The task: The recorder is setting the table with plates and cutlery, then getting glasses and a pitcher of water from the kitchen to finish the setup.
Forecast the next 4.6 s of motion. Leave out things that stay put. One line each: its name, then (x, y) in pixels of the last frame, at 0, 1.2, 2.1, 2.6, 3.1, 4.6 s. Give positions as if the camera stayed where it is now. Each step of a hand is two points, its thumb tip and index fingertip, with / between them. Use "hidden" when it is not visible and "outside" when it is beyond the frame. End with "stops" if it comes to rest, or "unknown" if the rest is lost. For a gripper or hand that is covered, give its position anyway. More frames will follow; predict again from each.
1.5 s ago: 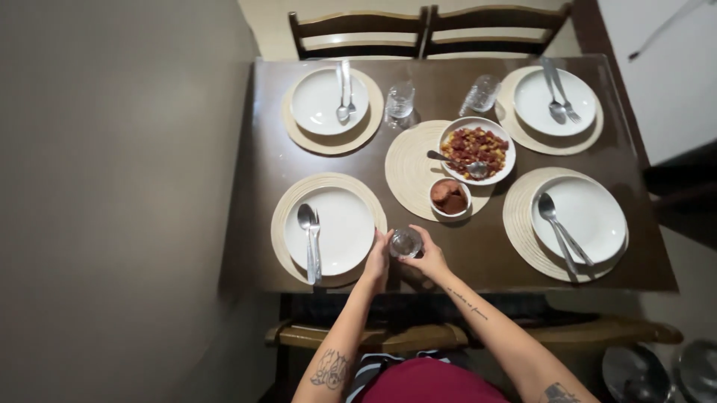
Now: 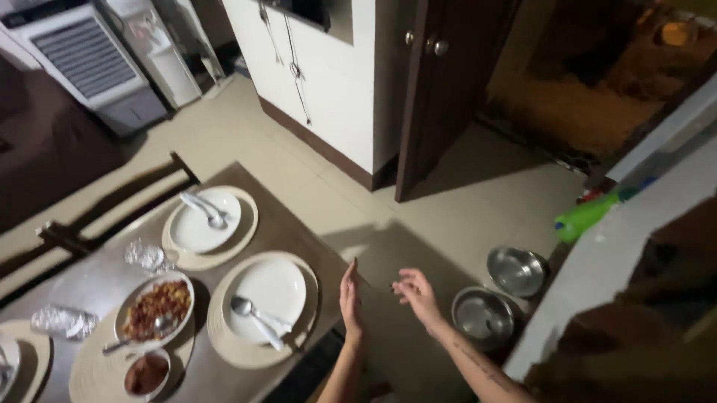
left hand: (350, 281)/(354, 262) (297, 114)/(305, 108) (117, 73)/(124, 67) outside outside outside
right hand: (401, 284)/(400, 273) (336, 119)/(331, 115) (153, 59)/(147, 60) (2, 89)/outside outside outside

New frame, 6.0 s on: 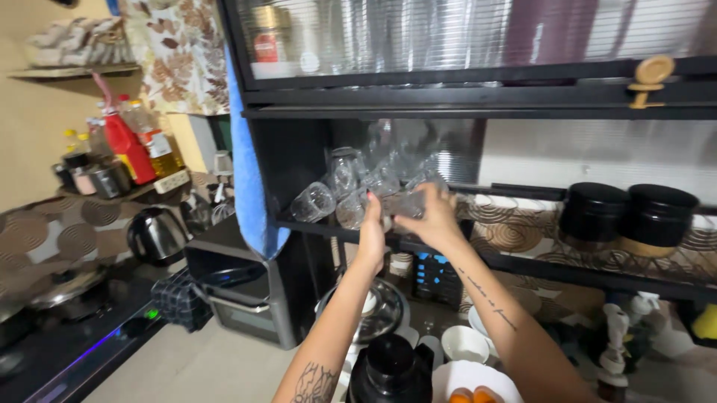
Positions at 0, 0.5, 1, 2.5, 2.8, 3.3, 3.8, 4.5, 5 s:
textured clear drinking glass: (406, 206) (364, 250) outside hidden hidden hidden hidden hidden hidden
left hand: (369, 196)/(385, 191) (264, 258)/(307, 238) unknown
right hand: (397, 221)/(419, 188) (353, 267)/(387, 227) outside unknown

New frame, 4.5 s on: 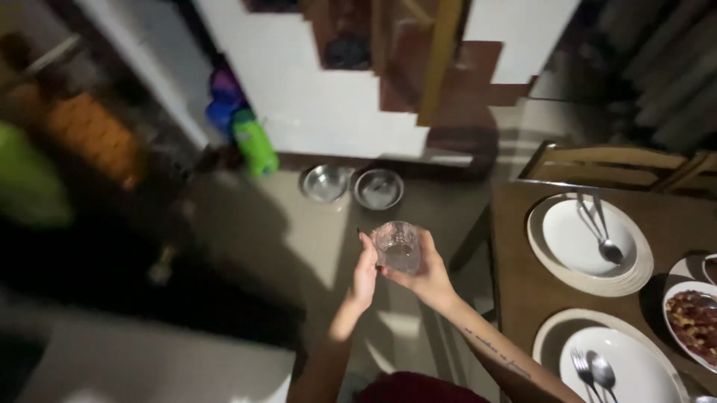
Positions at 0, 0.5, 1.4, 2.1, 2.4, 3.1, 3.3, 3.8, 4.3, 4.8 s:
textured clear drinking glass: (397, 246) (470, 150) (636, 178) (688, 224) (684, 229) (679, 220) (679, 220) hidden hidden hidden
left hand: (361, 237)/(390, 229) (454, 134)/(474, 148) (649, 160)/(645, 193) (697, 230)/(685, 253) (686, 238)/(676, 257) outside (681, 270)/(671, 311) outside outside outside
right hand: (384, 272)/(402, 230) (452, 161)/(483, 142) (611, 172)/(656, 188) (674, 215)/(703, 242) (667, 217)/(698, 250) (633, 251)/(650, 283) (547, 295)/(555, 328) outside outside unknown

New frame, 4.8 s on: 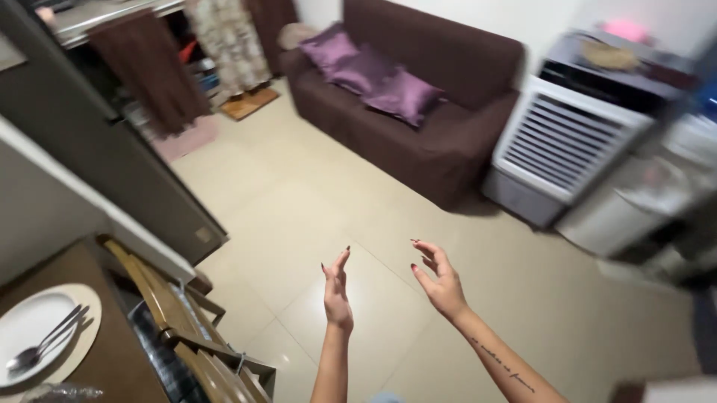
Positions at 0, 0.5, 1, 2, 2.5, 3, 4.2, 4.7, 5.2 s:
left hand: (322, 269)/(346, 252) (247, 144)/(265, 136) (230, 60)/(247, 57) outside outside outside outside outside outside
right hand: (415, 268)/(417, 244) (313, 127)/(311, 113) (279, 50)/(276, 39) outside outside outside outside outside outside

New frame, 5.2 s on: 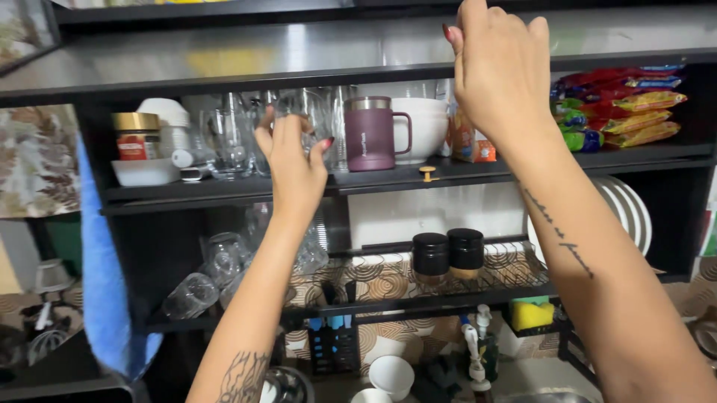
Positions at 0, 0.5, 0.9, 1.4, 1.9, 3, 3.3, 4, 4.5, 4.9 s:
tall smooth clear glass: (300, 128) (321, 235) (347, 323) (363, 354) outside outside outside outside outside hidden
ribbed translucent cabinet door with black frame: (375, 50) (389, 96) (376, 157) hidden hidden hidden hidden hidden hidden hidden
left hand: (322, 145)/(310, 131) (337, 255)/(323, 240) (362, 345)/(336, 330) (377, 375)/(353, 355) outside outside outside outside unknown
right hand: (458, 31)/(469, 25) (448, 106)/(459, 103) (429, 159)/(441, 155) (409, 327)/(399, 279) outside outside outside outside unknown

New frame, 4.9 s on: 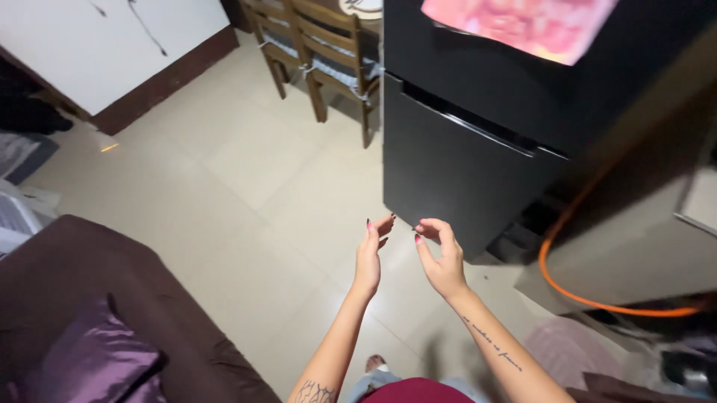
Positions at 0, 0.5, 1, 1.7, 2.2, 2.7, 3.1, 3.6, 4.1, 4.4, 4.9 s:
black lower refrigerator door: (459, 179) (459, 179) (480, 180) (464, 200) (473, 215) stops
left hand: (369, 225)/(390, 217) (330, 128)/(352, 126) (363, 71)/(378, 80) (361, 73)/(382, 89) (356, 106)/(377, 119) (385, 116)/(400, 131) (421, 131)/(431, 140) (438, 144)/(449, 145) (436, 141)/(448, 142) (434, 140)/(446, 142) (435, 147)/(449, 150)
right hand: (419, 238)/(424, 223) (367, 131)/(369, 120) (406, 77)/(399, 98) (404, 98)/(394, 112) (371, 119)/(363, 132) (399, 118)/(395, 129) (431, 139)/(430, 145) (462, 150)/(471, 154) (469, 145)/(470, 145) (470, 148)/(474, 146) (456, 172)/(460, 169)

